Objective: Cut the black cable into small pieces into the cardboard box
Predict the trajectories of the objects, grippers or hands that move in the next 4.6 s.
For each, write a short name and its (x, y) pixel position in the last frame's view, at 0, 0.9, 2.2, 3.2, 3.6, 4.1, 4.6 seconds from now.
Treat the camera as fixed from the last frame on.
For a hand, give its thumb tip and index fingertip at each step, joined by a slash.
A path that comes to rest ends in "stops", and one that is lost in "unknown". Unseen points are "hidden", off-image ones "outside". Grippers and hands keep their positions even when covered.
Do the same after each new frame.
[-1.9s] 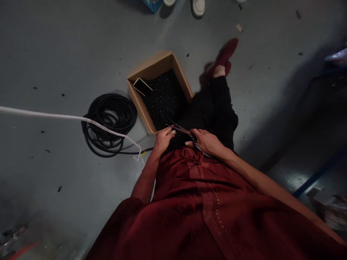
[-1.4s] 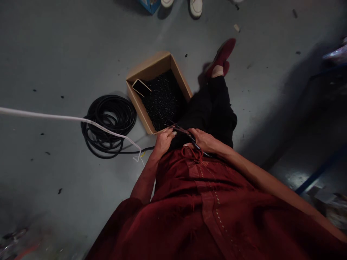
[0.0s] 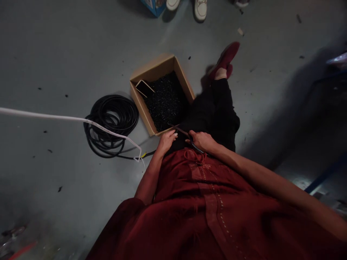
black coiled cable: (111, 125) (110, 125) (110, 125) (108, 137) (105, 137) (106, 136) (108, 134)
large dark scissors: (189, 136) (200, 125) (200, 130) (193, 128) (188, 128) (195, 126) (200, 125)
left hand: (176, 134)/(179, 133) (183, 134)/(185, 126) (183, 131)/(180, 119) (173, 136)/(166, 123) (182, 142)/(174, 124) (187, 144)/(187, 150) (189, 144)/(191, 143)
right hand: (186, 140)/(190, 137) (194, 134)/(194, 129) (193, 138)/(194, 134) (186, 138)/(187, 132) (180, 139)/(182, 128) (189, 137)/(189, 127) (192, 134)/(192, 127)

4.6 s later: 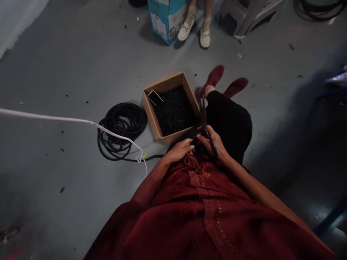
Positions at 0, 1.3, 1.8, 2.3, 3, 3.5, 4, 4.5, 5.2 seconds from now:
black coiled cable: (122, 131) (132, 124) (130, 123) stops
large dark scissors: (206, 128) (199, 141) (198, 141) (198, 141) (195, 140) (192, 140) (201, 139) (201, 143) (201, 143)
left hand: (195, 146)/(197, 146) (184, 134)/(184, 130) (182, 135)/(183, 131) (182, 135)/(183, 131) (182, 135)/(183, 135) (180, 137)/(180, 144) (180, 136)/(182, 131) (183, 134)/(185, 133) (182, 136)/(183, 132)
right hand: (198, 136)/(198, 130) (194, 151)/(194, 139) (191, 150)/(193, 141) (191, 150)/(191, 139) (190, 144)/(193, 143) (189, 144)/(193, 142) (196, 141)/(200, 141) (197, 151)/(198, 142) (196, 150)/(197, 142)

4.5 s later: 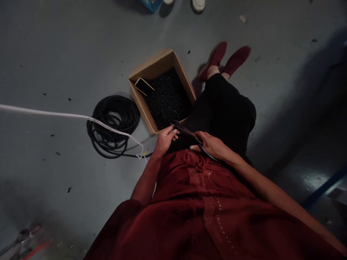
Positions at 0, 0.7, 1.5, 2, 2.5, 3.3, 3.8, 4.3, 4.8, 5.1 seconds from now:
left hand: (176, 130)/(179, 128) (176, 132)/(176, 126) (177, 133)/(178, 127) (176, 134)/(178, 128) (177, 133)/(179, 128) (174, 130)/(173, 121) (176, 130)/(178, 126) stops
right hand: (192, 148)/(194, 136) (191, 147)/(193, 136) (190, 147)/(192, 137) (187, 144)/(191, 138) (188, 141)/(192, 138) (194, 139)/(198, 136) (191, 144)/(194, 136) stops

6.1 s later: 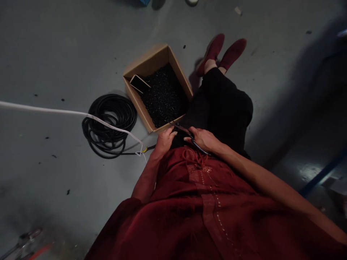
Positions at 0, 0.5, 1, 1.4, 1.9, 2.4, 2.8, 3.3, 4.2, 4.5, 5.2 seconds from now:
large dark scissors: (190, 134) (187, 133) (193, 129) (199, 132) (196, 134) (195, 135) (194, 135) (192, 134) (192, 134) (191, 134) (197, 131)
left hand: (176, 132)/(177, 128) (173, 132)/(176, 132) (171, 131)/(172, 124) (171, 129)/(173, 124) (173, 129)/(174, 123) (175, 131)/(176, 125) (176, 132)/(178, 126) (177, 133)/(178, 126) (176, 133)/(177, 127) (175, 132)/(176, 127) (170, 128)/(170, 122)
right hand: (185, 139)/(190, 135) (183, 137)/(188, 133) (187, 134)/(192, 132) (194, 136)/(196, 135) (191, 141)/(193, 134) (190, 142)/(193, 135) (189, 142)/(193, 135) (186, 142)/(191, 134) (187, 140)/(192, 136) (186, 138)/(191, 135) (191, 136)/(195, 133)

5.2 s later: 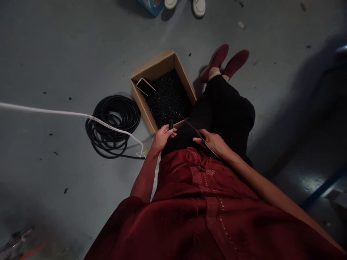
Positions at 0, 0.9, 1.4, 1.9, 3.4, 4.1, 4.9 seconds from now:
left hand: (173, 130)/(174, 124) (177, 132)/(178, 126) (178, 134)/(179, 127) (179, 134)/(180, 127) (173, 130)/(174, 126) (177, 132)/(177, 127) (179, 134)/(181, 129)
right hand: (194, 139)/(198, 137) (193, 143)/(197, 139) (192, 143)/(196, 139) (190, 143)/(194, 139) (195, 144)/(197, 137) (190, 145)/(195, 137) (189, 144)/(194, 138)

